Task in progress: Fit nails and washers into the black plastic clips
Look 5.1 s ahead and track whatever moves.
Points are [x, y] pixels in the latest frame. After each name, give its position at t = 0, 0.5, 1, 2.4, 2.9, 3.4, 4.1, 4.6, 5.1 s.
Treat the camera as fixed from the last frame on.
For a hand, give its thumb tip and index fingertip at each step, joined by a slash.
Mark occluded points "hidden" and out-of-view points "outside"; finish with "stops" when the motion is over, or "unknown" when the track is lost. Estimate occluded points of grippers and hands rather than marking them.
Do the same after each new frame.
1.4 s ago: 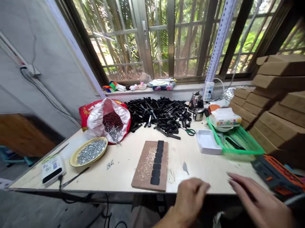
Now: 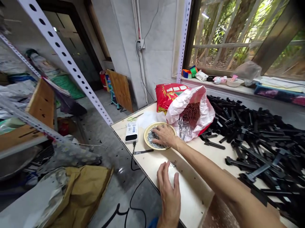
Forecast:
handful of silver washers: hidden hidden [174, 133] [180, 163] stops
left hand: [174, 173]/[169, 161] [180, 169]/[171, 156] [171, 162]/[166, 153] [194, 150]/[194, 142] [213, 140]/[212, 142] [211, 138]/[208, 140] [211, 137]/[207, 136] [216, 143]/[214, 140] [218, 144]/[215, 142]
right hand: [152, 141]/[153, 131] [153, 139]/[154, 137] [170, 132]/[171, 134] [202, 151]/[199, 150] [211, 144]/[208, 142] [207, 139]/[205, 139] [211, 132]/[210, 130] [226, 131]/[226, 131] [238, 137]/[238, 135]

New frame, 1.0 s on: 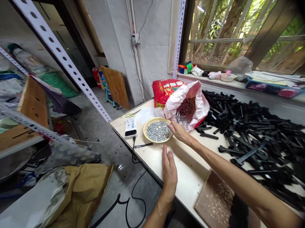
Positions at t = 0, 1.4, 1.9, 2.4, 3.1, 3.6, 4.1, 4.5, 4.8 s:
bunch of black plastic clips: hidden hidden [199, 134] [197, 132] [197, 130] [202, 134] [202, 134] [210, 136] [209, 133]
handful of silver washers: [172, 127] [181, 154] stops
left hand: [170, 153]/[165, 146] [190, 140]/[191, 134] [208, 131]/[207, 134] [206, 130]/[203, 131] [206, 129]/[203, 128] [211, 134]/[209, 132] [213, 135]/[210, 134] [224, 140]/[220, 139] [226, 141]/[219, 137]
right hand: [168, 126]/[169, 128] [198, 142]/[196, 141] [207, 135]/[204, 134] [202, 132]/[201, 132] [206, 124]/[206, 123] [219, 124]/[220, 124] [230, 128]/[230, 126] [223, 144]/[219, 144] [236, 142]/[234, 143]

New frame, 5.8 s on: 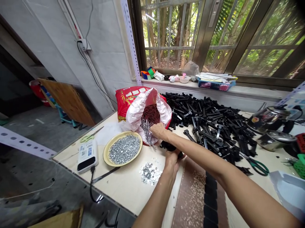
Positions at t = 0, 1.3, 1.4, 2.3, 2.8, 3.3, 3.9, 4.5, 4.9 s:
bunch of black plastic clips: [170, 147] [139, 165] [133, 166] [151, 163] [131, 166] [137, 164] [147, 157] [128, 159] [132, 155]
left hand: [183, 145]/[178, 144] [156, 167]/[149, 163] [151, 166]/[145, 160] [159, 167]/[154, 159] [148, 166]/[140, 158] [152, 164]/[142, 153] [158, 163]/[153, 154] [145, 162]/[138, 156] [147, 159]/[143, 153]
right hand: [154, 131]/[153, 132] [159, 142]/[161, 145] [154, 144]/[156, 144] [168, 142]/[165, 146] [153, 141]/[154, 140] [149, 150]/[150, 151] [151, 132]/[152, 121] [156, 134]/[156, 135] [162, 138]/[162, 139]

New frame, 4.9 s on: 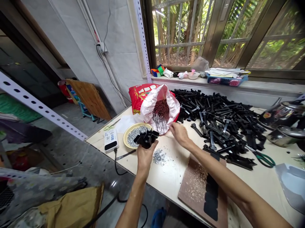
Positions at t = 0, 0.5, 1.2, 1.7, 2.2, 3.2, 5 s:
bunch of black plastic clips: [146, 138] [155, 137] [149, 137] [154, 136] [166, 137] [184, 137] [188, 132]
left hand: [158, 141]/[155, 138] [163, 142]/[160, 140] [162, 139]/[159, 138] [166, 141]/[162, 141] [170, 145]/[165, 139] [192, 147]/[188, 140] [181, 138]/[173, 131]
right hand: [171, 127]/[170, 129] [176, 125]/[173, 131] [164, 131]/[164, 132] [172, 112]/[169, 108] [171, 126]/[170, 124] [186, 137]/[178, 136] [182, 136]/[182, 131]

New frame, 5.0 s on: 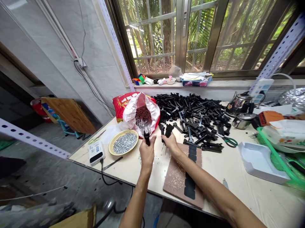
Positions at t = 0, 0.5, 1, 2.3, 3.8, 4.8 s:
bunch of black plastic clips: [166, 132] [160, 137] stops
black plastic clip with nail: [147, 137] [151, 143] [143, 150] [169, 173] [178, 159] [195, 163]
left hand: [156, 137]/[152, 133] [158, 142]/[156, 140] [151, 142]/[151, 154] [159, 141]/[160, 150] [168, 154]/[168, 153] [174, 155]/[173, 155]
right hand: [161, 136]/[162, 132] [163, 139]/[165, 131] [171, 143]/[166, 141] [175, 170]/[168, 170] [179, 160]/[174, 156] [180, 160]/[181, 160]

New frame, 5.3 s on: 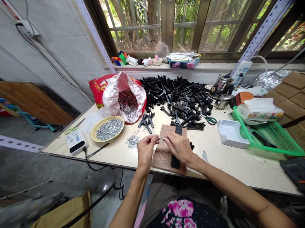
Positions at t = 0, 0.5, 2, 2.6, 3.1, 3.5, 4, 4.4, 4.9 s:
black plastic clip with nail: [178, 142] [178, 144] [192, 128] [195, 132] [214, 148] hidden hidden hidden hidden
black plastic clip with nail: [147, 127] [147, 127] [147, 127] [147, 127] [147, 127] [147, 127] [148, 128] [149, 125] [158, 137]
left hand: [158, 136]/[158, 137] [158, 137]/[158, 138] [164, 143]/[160, 136] [163, 143]/[159, 137] [165, 143]/[160, 136] [164, 143]/[162, 137] [138, 148]/[139, 146] [140, 148]/[142, 146] [141, 141]/[142, 141]
right hand: [164, 139]/[165, 140] [164, 141]/[165, 142] [183, 133]/[182, 136] [184, 137]/[182, 141] [201, 150]/[198, 151] [255, 174]/[245, 169] [154, 135]/[153, 137] [145, 126]/[141, 126] [154, 139]/[149, 137]

